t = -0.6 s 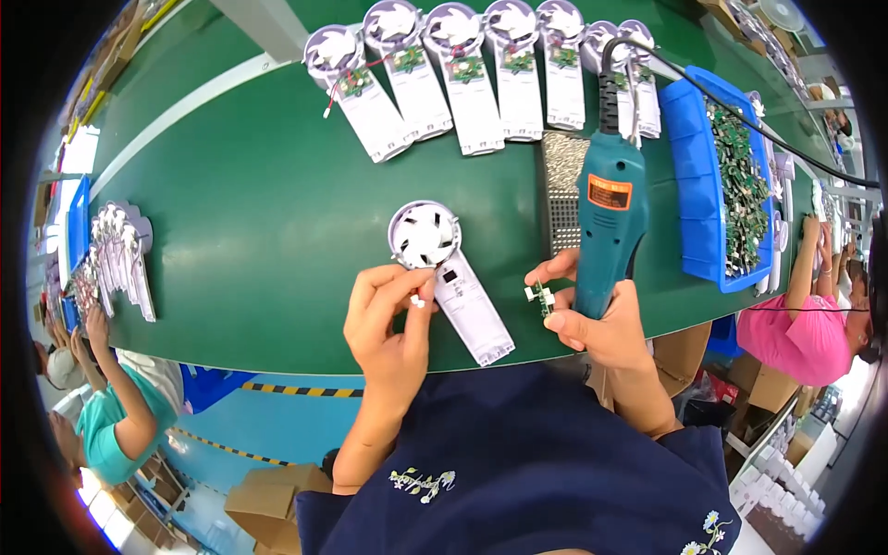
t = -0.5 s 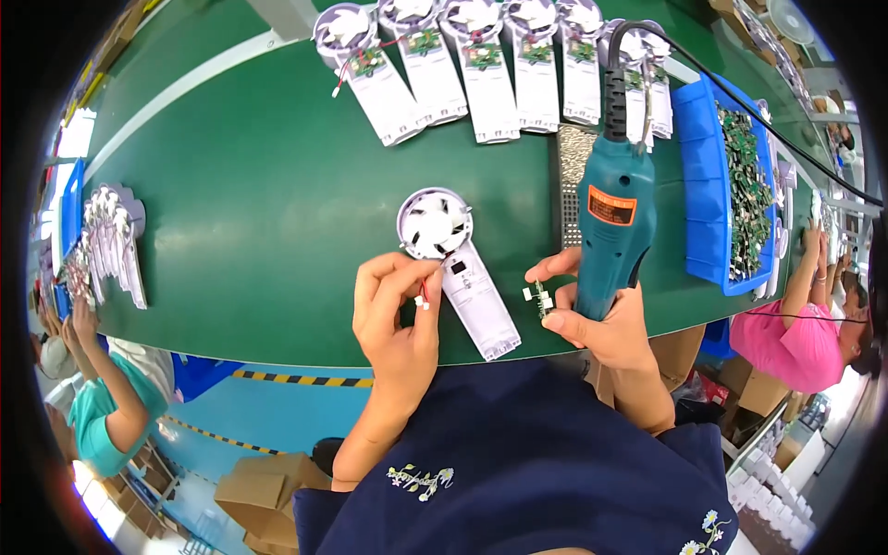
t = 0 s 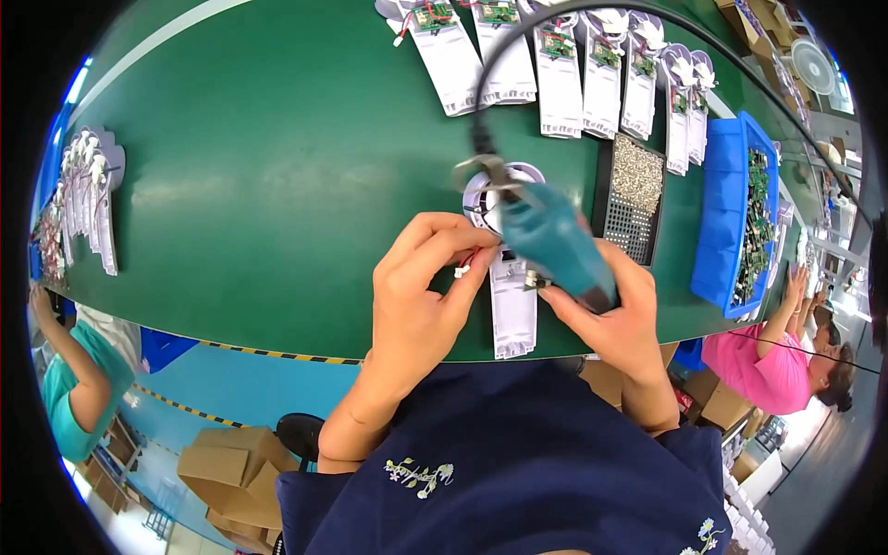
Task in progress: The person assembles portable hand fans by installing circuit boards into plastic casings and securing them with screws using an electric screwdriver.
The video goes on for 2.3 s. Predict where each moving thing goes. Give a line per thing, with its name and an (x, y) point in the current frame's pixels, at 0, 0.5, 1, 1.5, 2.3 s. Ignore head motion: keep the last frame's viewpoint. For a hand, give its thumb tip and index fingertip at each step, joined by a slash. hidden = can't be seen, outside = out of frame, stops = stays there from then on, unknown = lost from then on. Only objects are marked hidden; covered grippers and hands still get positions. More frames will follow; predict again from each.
teal electric screwdriver: (552, 243) (583, 216) (548, 190) (539, 193) (773, 314)
small green circuit board: (533, 277) (517, 265) (505, 268) (503, 270) (523, 253)
left hand: (481, 258)/(482, 240) (490, 259)/(487, 241) (487, 266)/(480, 245) (485, 269)/(474, 261) (520, 270)/(517, 235)
right hand: (552, 299)/(568, 247) (555, 277)/(573, 239) (519, 262)/(542, 246) (514, 263)/(535, 242) (778, 369)/(749, 283)

